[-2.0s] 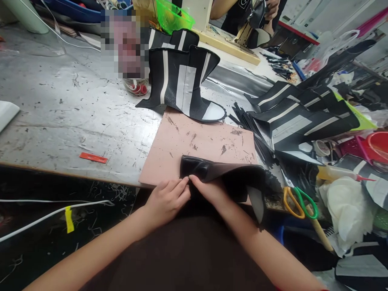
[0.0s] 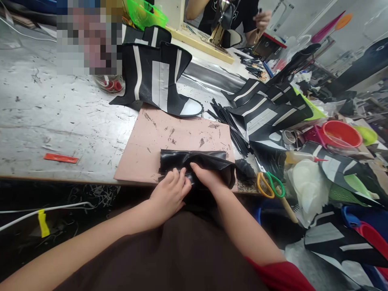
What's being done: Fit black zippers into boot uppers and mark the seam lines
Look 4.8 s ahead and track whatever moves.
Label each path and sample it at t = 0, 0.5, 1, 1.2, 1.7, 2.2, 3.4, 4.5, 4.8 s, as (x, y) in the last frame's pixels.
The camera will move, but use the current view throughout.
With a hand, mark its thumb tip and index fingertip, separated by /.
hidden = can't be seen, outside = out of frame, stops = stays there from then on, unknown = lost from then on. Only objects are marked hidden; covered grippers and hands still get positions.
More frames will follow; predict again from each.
glossy black boot upper with zipper: (197, 167) (198, 165) (195, 163) (195, 163) (196, 161) (197, 160) (195, 157) (203, 164) (202, 165)
white and yellow marking pen: hidden hidden hidden hidden hidden hidden (240, 139) (264, 136) (238, 147)
left hand: (184, 202)/(186, 178) (189, 195)/(193, 177) (191, 189)/(194, 177) (193, 189)/(197, 175) (204, 188)/(205, 172) (207, 189)/(210, 172) (205, 187)/(208, 171) (183, 186)/(193, 182) (177, 189)/(188, 183)

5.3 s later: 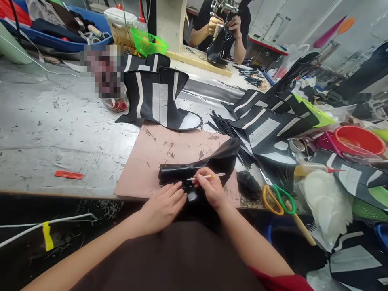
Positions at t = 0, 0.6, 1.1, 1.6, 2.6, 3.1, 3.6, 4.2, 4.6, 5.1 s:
white and yellow marking pen: (206, 177) (202, 183) (201, 184) (202, 184) (207, 182) (207, 183) (207, 185) (214, 183) (213, 184) (218, 184)
right hand: (199, 174)/(196, 180) (195, 181)/(192, 185) (194, 182)/(191, 186) (194, 182)/(191, 186) (199, 180)/(196, 183) (199, 180)/(196, 184) (199, 182)/(196, 186) (206, 179)/(202, 185) (205, 180)/(201, 186) (208, 180)/(204, 184)

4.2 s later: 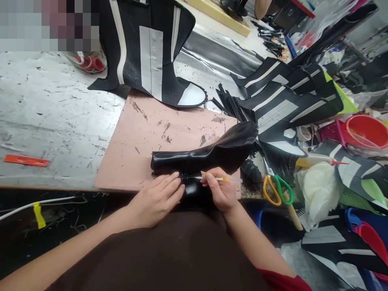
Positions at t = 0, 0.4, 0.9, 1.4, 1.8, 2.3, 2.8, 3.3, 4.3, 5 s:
white and yellow marking pen: (217, 179) (216, 179) (221, 179) (221, 178) (238, 175) (235, 178) (234, 178) (239, 176) (237, 178) (241, 188)
right hand: (208, 174)/(203, 179) (206, 175)/(201, 181) (210, 174)/(205, 179) (211, 174)/(206, 179) (233, 169)/(225, 173) (224, 173)/(218, 174) (224, 173)/(218, 174) (229, 170)/(222, 172) (227, 172)/(220, 175) (239, 189)/(222, 177)

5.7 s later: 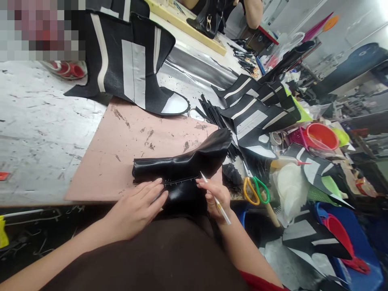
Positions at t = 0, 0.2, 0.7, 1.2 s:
glossy black boot upper with zipper: (184, 168) (183, 169) (182, 170) (179, 178)
white and yellow marking pen: (215, 198) (209, 201) (210, 204) (218, 178)
left hand: (159, 202)/(166, 194) (159, 202)/(166, 194) (158, 203)/(165, 196) (137, 183)/(130, 172)
right hand: (206, 196)/(199, 184) (202, 195)/(194, 185) (204, 204)/(194, 187) (223, 166)/(211, 169)

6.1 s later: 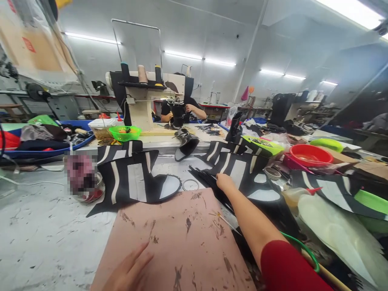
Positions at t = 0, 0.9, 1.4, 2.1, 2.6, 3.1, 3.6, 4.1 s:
black zipper: hidden hidden hidden hidden (342, 218) (272, 252) (193, 286) (197, 286)
left hand: (147, 263)/(157, 248) (224, 233)/(230, 227) (288, 221)/(295, 215) (292, 212)/(291, 202) (293, 211)/(290, 201) (268, 208)/(290, 244) (157, 287)/(156, 278) (188, 290)/outside
right hand: (216, 179)/(217, 178) (286, 198)/(291, 199) unknown

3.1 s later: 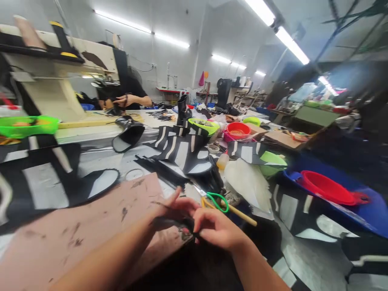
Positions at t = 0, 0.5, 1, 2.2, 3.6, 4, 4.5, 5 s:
black zipper: (179, 221) (111, 286) (117, 283) outside stops
black boot upper with white reinforcement strips: (44, 184) (44, 184) (44, 184) (42, 202) outside outside outside outside
left hand: (181, 186)/(199, 208) outside outside outside outside outside outside outside
right hand: (198, 234)/(193, 234) (119, 280)/(117, 286) outside/(110, 286) (79, 277)/(60, 277) unknown

